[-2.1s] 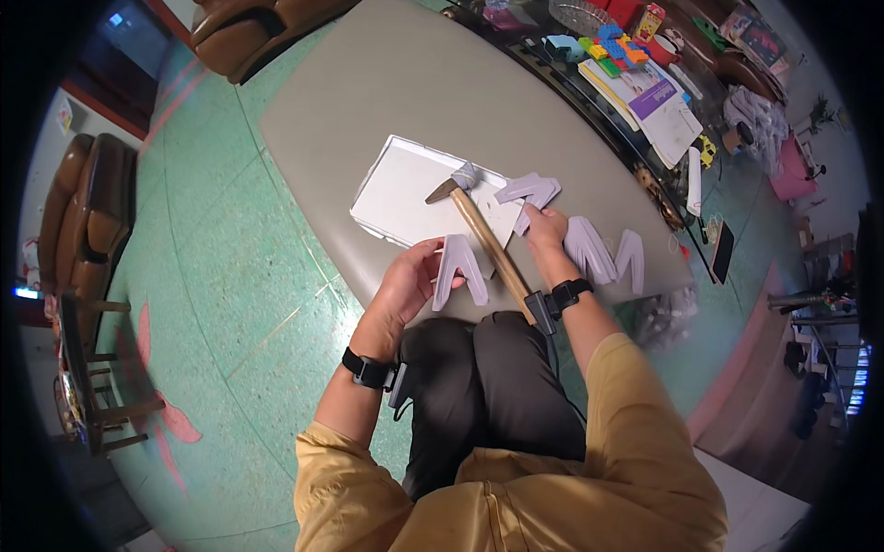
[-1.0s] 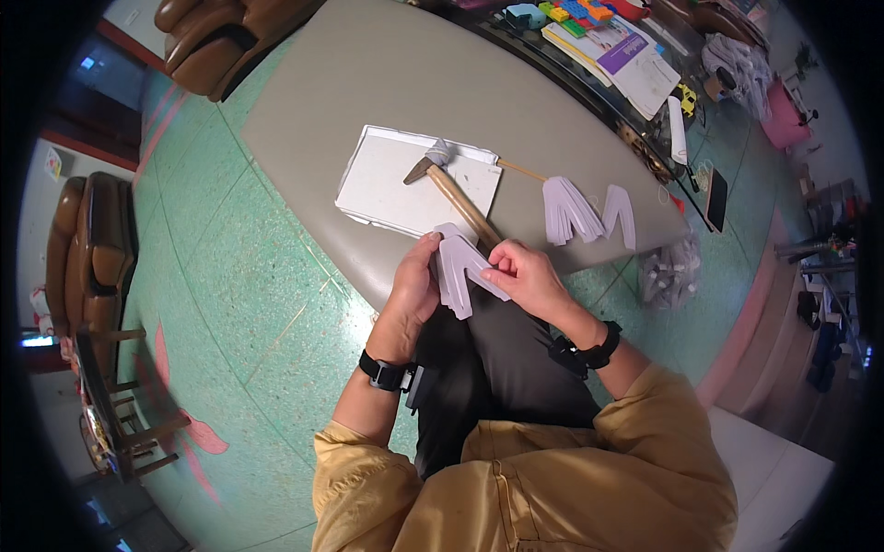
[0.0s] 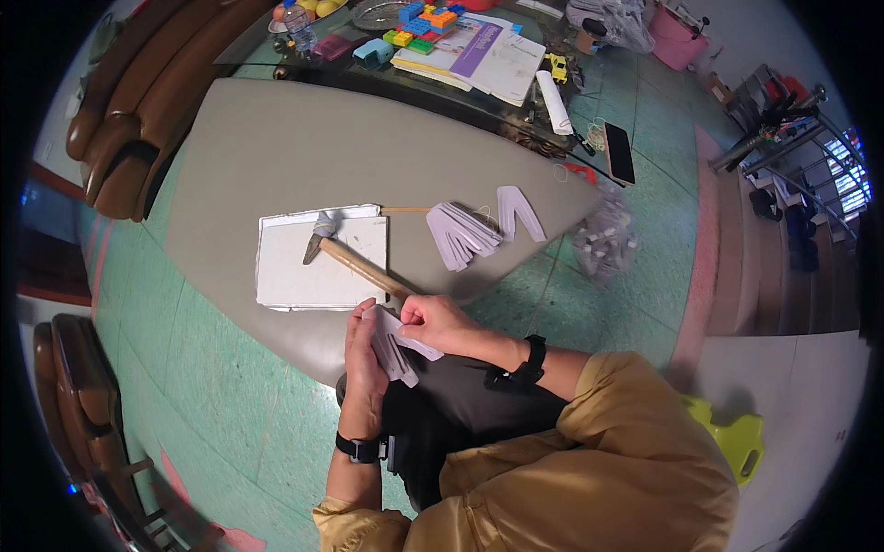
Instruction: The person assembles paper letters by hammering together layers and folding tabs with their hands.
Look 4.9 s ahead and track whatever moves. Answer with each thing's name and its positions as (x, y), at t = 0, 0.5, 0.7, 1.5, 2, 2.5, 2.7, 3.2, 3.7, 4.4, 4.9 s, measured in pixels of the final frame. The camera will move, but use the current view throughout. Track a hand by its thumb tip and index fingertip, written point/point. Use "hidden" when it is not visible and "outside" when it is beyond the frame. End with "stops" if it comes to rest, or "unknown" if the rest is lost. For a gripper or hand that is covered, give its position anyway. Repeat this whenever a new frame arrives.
wooden-handled hammer: (356, 262) (356, 262) (356, 262) (356, 262) (356, 262) (356, 262) (358, 265) (375, 241) (366, 236) stops
lavender V-shaped paper piece: (391, 345) (412, 340) (430, 339) (514, 199) stops
lavender V-shaped paper piece: (399, 333) (410, 323) (434, 333) (513, 196) stops
lavender V-shaped paper piece: hidden hidden hidden hidden (441, 232) (311, 274) (314, 276) (316, 270) (341, 285) (348, 286) (350, 284)
left hand: (367, 314)/(372, 300) (404, 314)/(393, 288) (422, 312)/(411, 284) (430, 256)/(426, 249) (443, 251)/(439, 253) (319, 281)/(322, 282) (326, 285)/(337, 286) (325, 289)/(320, 273) (330, 291)/(330, 279) (332, 293)/(334, 278) (341, 307)/(343, 283)
right hand: (401, 328)/(407, 321) (421, 328)/(414, 306) (437, 327)/(433, 313) (481, 224)/(483, 216) (500, 221)/(499, 214) (416, 278)/(419, 263) (393, 291)/(397, 270) (389, 281)/(401, 278) (387, 247)/(380, 229) (356, 274)/(362, 268) (363, 268)/(359, 261)

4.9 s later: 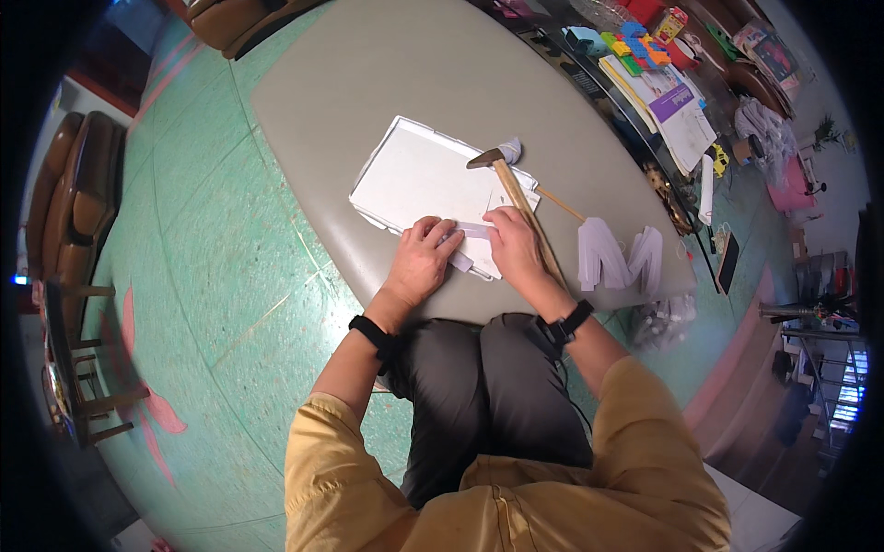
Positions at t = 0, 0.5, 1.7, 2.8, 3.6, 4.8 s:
wooden-handled hammer: (521, 203) (521, 203) (516, 239) (489, 243) (522, 256) (517, 234)
lavender V-shaped paper piece: (467, 237) (471, 241) (471, 229) (453, 226) stops
left hand: (443, 255)/(461, 232) (446, 258)/(461, 234) (458, 249)/(467, 221) (423, 266)/(438, 233) stops
right hand: (489, 230)/(488, 220) (490, 248)/(486, 236) (518, 264)/(535, 271) (493, 260)/(510, 267) (525, 280)/(542, 285) (517, 247)/(533, 253)

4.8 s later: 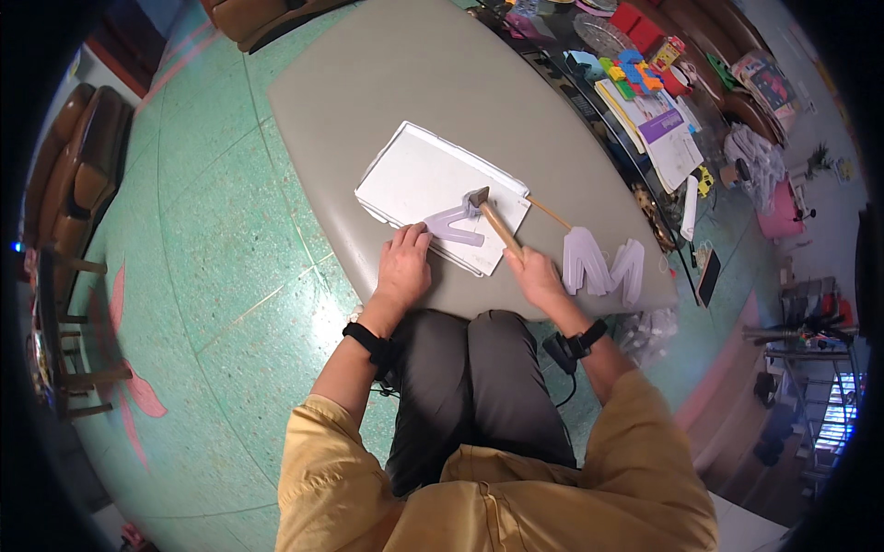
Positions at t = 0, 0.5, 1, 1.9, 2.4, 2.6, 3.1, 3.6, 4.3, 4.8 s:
wooden-handled hammer: (507, 239) (477, 244) (485, 253) (534, 229) (527, 236) stops
lavender V-shaped paper piece: (447, 225) (448, 222) (446, 223) (467, 235) (471, 274) (472, 278) (477, 279) (471, 280) (468, 283) (471, 302)
left hand: (419, 263)/(428, 237) (419, 265)/(427, 239) (415, 265)/(428, 237) (454, 230)/(452, 224) (473, 265)/(478, 267) (485, 293)/(489, 295) (493, 296)/(489, 302) (489, 297)/(483, 302) (488, 293)/(487, 300) (466, 277)/(477, 286)
right hand: (506, 250)/(521, 258) (479, 260)/(495, 268) (490, 274)/(506, 283) (529, 251)/(540, 240) (507, 292)/(502, 293) (508, 299)/(502, 305) (502, 307)/(499, 312) (501, 312)/(496, 315) (499, 320)/(497, 326) (513, 330)/(503, 334)

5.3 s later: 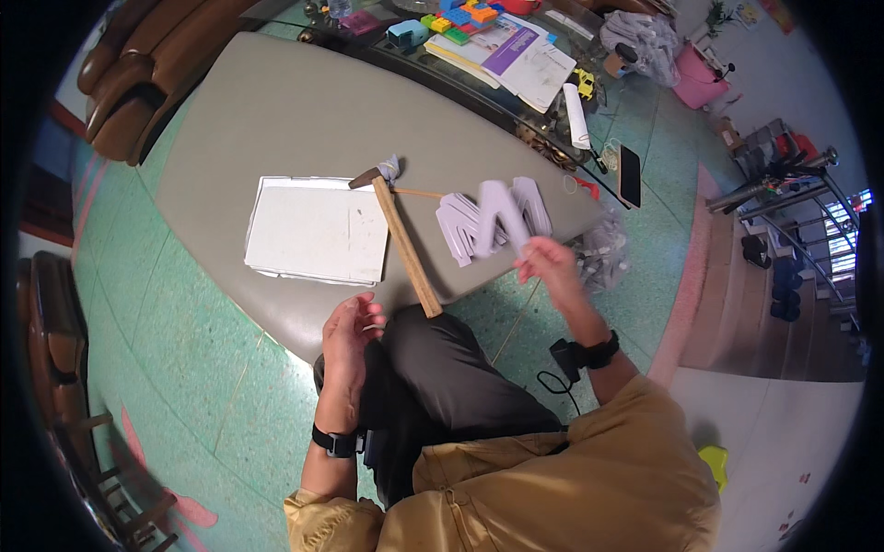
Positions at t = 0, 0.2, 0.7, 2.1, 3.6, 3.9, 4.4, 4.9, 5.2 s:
lavender V-shaped paper piece: (499, 210) (525, 201) (527, 203) (527, 203) (527, 203) (527, 203) (527, 203) hidden hidden
stack of lavender V-shaped paper pieces: (461, 225) (461, 225) (466, 224) (465, 221) (434, 238) (436, 255) (429, 249) (452, 232) (443, 228)
lavender V-shaped paper piece: hidden hidden hidden hidden hidden hidden hidden (450, 210) (475, 170)
left hand: (351, 302)/(370, 297) (363, 296)/(380, 293) (383, 296)/(396, 292) (457, 223)/(446, 228) (438, 225)/(428, 244) (421, 224)/(430, 239) (407, 219)/(422, 235) (438, 216)/(419, 224) (397, 198)/(407, 202)
right hand: (527, 249)/(518, 249) (546, 227)/(540, 229) (485, 248)/(495, 229) (484, 234)/(486, 213) (447, 227)/(452, 243) (461, 213)/(445, 243) (467, 271)/(476, 252) (475, 235)/(484, 233) (495, 205)/(501, 203)

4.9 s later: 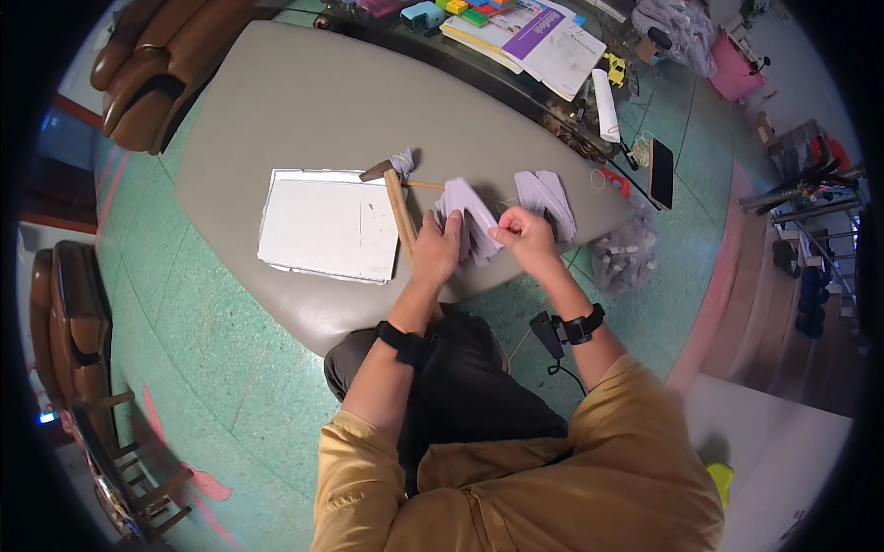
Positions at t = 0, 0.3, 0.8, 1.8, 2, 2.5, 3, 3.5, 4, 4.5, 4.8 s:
lavender V-shaped paper piece: (466, 204) (490, 164) (416, 237) (395, 287) (391, 286) (385, 293) (386, 301) (379, 302) (379, 306) (404, 332) (406, 336)
left hand: (453, 211)/(435, 216) (405, 196)/(418, 198) (418, 241)/(431, 243) (398, 284)/(406, 283) (402, 283)/(407, 288) (404, 300)/(411, 300) (411, 311)/(418, 310) (409, 310)/(414, 308) (403, 311)/(406, 305) (389, 334)/(386, 312) (395, 338)/(395, 323)
right hand: (492, 232)/(501, 230) (512, 203)/(518, 201) (462, 247)/(460, 246) (441, 292)/(441, 291) (437, 299)/(438, 296) (435, 297)/(432, 303) (436, 310)/(436, 303) (426, 314)/(426, 307) (433, 313)/(427, 308) (434, 324)/(426, 311) (431, 331)/(423, 317)

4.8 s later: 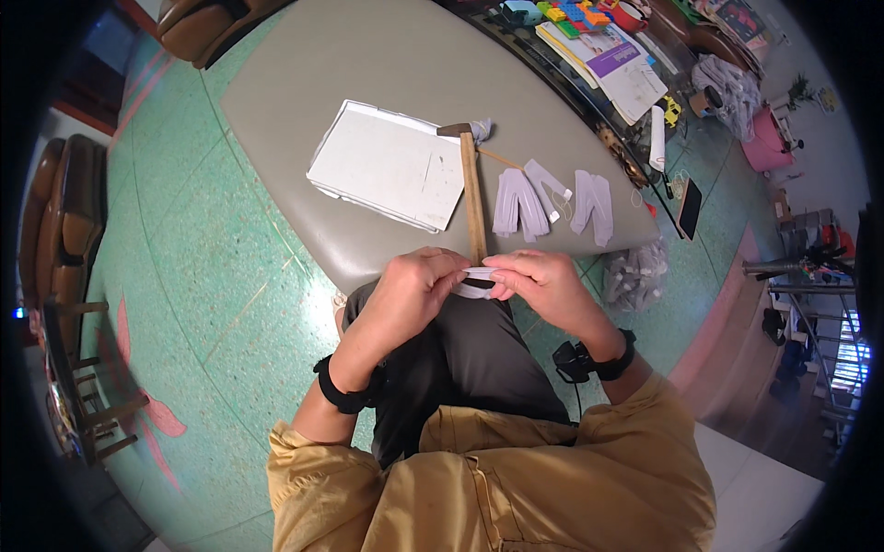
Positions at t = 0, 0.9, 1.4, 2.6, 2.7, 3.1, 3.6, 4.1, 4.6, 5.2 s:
lavender V-shaped paper piece: (471, 277) (445, 267) (457, 244) (462, 243) (463, 242) (455, 278) (448, 276) (434, 265) (437, 270) (416, 210)
left hand: (460, 277)/(464, 263) (442, 247)/(434, 232) (462, 263)/(457, 260) (481, 281)/(473, 281) (477, 281)/(466, 278) (451, 278)/(458, 264) (462, 285)/(464, 288) (451, 269)/(454, 274) (446, 265)/(450, 267) (395, 201)/(390, 205)
right hand: (497, 277)/(490, 264) (492, 270)/(484, 276) (484, 269)/(478, 271) (488, 270)/(492, 260) (491, 273)/(493, 265) (488, 296)/(485, 297) (482, 297)/(477, 296) (485, 296)/(476, 292) (484, 296)/(483, 304) (441, 199)/(449, 206)

